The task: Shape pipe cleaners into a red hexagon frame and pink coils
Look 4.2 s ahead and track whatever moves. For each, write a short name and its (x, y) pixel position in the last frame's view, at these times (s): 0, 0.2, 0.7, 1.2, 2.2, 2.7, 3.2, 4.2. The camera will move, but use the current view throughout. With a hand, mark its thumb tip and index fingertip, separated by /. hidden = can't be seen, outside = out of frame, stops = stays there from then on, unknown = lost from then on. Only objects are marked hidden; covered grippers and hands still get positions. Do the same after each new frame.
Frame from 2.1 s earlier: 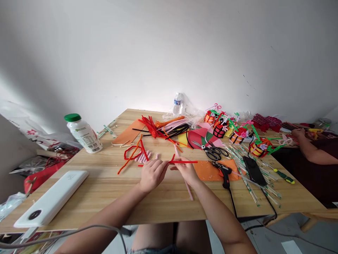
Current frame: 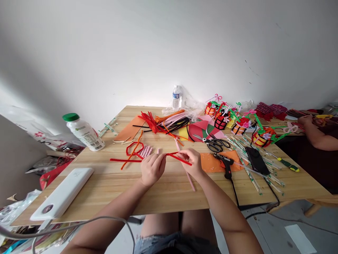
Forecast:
twisted red pipe cleaners: (166, 155) (169, 158) (170, 161) (169, 156) (171, 159) (171, 161) (169, 158) (171, 161)
left hand: (164, 158)/(167, 155) (166, 161)/(171, 157) (169, 162)/(171, 161) (165, 159)/(170, 155) (169, 163)/(174, 158) (170, 162)/(170, 162) (167, 159)/(169, 159) (170, 161)/(171, 163)
right hand: (178, 153)/(177, 158) (172, 159)/(169, 161) (175, 161)/(171, 163) (178, 151)/(173, 161) (172, 158)/(171, 161) (174, 160)/(171, 162) stops

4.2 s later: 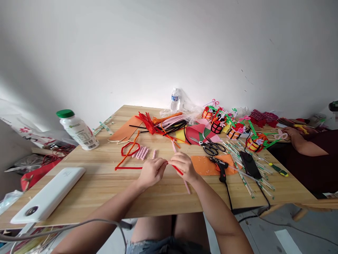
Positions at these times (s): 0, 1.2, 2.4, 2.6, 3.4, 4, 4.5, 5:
left hand: (166, 163)/(167, 165) (165, 164)/(167, 163) (167, 165)/(169, 162) (167, 165)/(167, 168) (166, 164)/(168, 164) (162, 162)/(167, 157) (163, 162)/(165, 162) (164, 166)/(170, 161)
right hand: (171, 163)/(166, 165) (169, 164)/(169, 163) (170, 163)/(168, 162) (171, 164)/(167, 166) (169, 164)/(169, 165) (173, 153)/(170, 161) (172, 161)/(167, 163) (171, 160)/(170, 168)

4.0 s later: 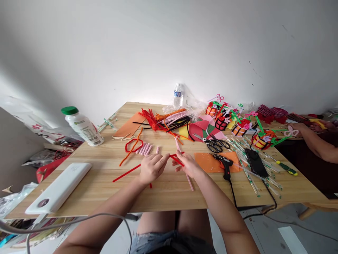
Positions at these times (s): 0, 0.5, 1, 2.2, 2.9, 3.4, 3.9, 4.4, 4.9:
twisted red pipe cleaners: (170, 156) (169, 158) (171, 160) (171, 160) (169, 157) (170, 158) (171, 163) (172, 159) (169, 161)
left hand: (166, 159)/(171, 154) (167, 159)/(169, 159) (167, 163)/(174, 158) (167, 163)/(174, 158) (166, 159)/(171, 155) (167, 161)/(174, 155) (169, 162)/(171, 165) (167, 162)/(172, 157) (169, 163)/(170, 163)
right hand: (176, 150)/(173, 158) (175, 159)/(171, 160) (174, 157)/(174, 165) (175, 158)/(175, 166) (174, 156)/(178, 157) (174, 157)/(171, 161) (176, 162)/(171, 163) (176, 153)/(173, 162) (174, 160)/(172, 164)

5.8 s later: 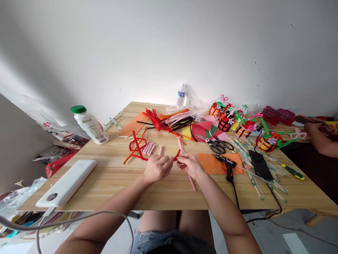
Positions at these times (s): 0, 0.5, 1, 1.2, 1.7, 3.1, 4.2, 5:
twisted red pipe cleaners: (174, 159) (172, 160) (173, 161) (173, 162) (172, 160) (171, 158) (160, 161) (149, 160)
left hand: (171, 161)/(174, 158) (170, 161)/(173, 163) (172, 162)/(176, 160) (172, 162)/(174, 165) (171, 162)/(173, 162) (171, 160)/(173, 159) (172, 162)/(173, 162) (171, 163)/(175, 160)

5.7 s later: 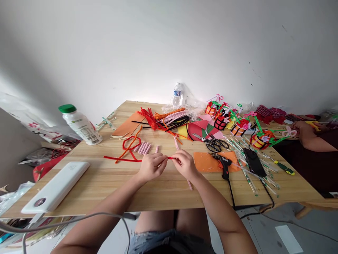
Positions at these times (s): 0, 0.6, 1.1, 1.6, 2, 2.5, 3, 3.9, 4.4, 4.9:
twisted red pipe cleaners: (144, 161) (143, 160) (143, 160) (142, 161) (142, 159) (143, 161) (144, 163) (157, 158) (160, 154) (169, 162)
left hand: (166, 160)/(169, 160) (168, 161)/(171, 159) (166, 161)/(168, 160) (166, 160)/(169, 160) (167, 161)/(171, 158) (167, 163)/(167, 166) (168, 163)/(171, 161) (146, 144)/(150, 142) (150, 142)/(151, 145) (170, 163)/(175, 161)
right hand: (173, 159)/(171, 160) (172, 157)/(172, 162) (170, 160)/(171, 160) (172, 159)/(171, 156) (173, 158)/(171, 164) (173, 162)/(170, 164) (177, 161)/(175, 160) (165, 171)/(164, 171) (170, 160)/(171, 163) (172, 163)/(173, 161)

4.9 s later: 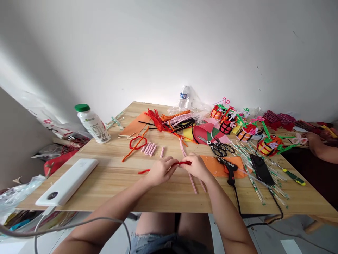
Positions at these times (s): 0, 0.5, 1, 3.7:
left hand: (176, 165)/(180, 163) (173, 161)/(175, 158) (175, 164)/(175, 165) (172, 161)/(174, 160)
right hand: (178, 165)/(178, 163) (181, 158)/(180, 154) (178, 162)/(176, 162) unknown

